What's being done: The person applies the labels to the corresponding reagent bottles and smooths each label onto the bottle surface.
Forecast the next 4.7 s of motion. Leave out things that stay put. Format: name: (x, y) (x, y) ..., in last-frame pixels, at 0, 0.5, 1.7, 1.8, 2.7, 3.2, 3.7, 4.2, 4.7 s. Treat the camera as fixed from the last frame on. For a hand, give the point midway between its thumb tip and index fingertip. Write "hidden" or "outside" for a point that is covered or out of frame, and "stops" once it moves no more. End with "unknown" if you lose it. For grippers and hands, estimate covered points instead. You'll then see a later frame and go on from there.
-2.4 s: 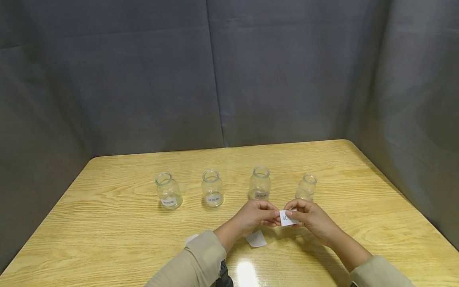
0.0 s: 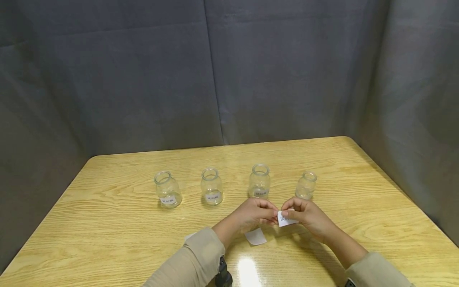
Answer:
white label with handwriting: (287, 218) (283, 214) (277, 215) (278, 216) (290, 218) (301, 214) (300, 211) (296, 217) (298, 212)
white label backing paper: (286, 218) (283, 214) (276, 216) (276, 217) (277, 218) (280, 220) (277, 233) (281, 237) (281, 237)
left hand: (276, 210) (273, 208) (273, 209) (272, 209) (273, 209) (276, 210) (278, 217) (285, 208) (289, 204)
right hand: (280, 208) (281, 205) (274, 212) (275, 212) (289, 212) (298, 209) (297, 205) (293, 206) (297, 204)

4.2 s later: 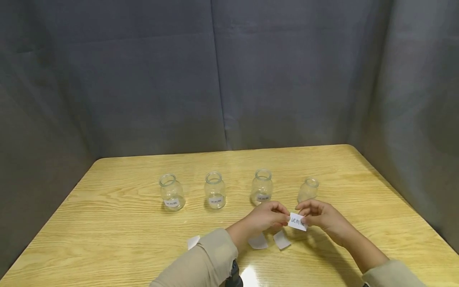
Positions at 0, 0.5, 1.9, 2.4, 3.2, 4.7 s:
white label with handwriting: (298, 222) (300, 217) (311, 203) stops
left hand: (287, 213) (291, 208) (300, 200) (301, 198) stops
right hand: (295, 210) (299, 209) (311, 201) (311, 200) (312, 198) (308, 199)

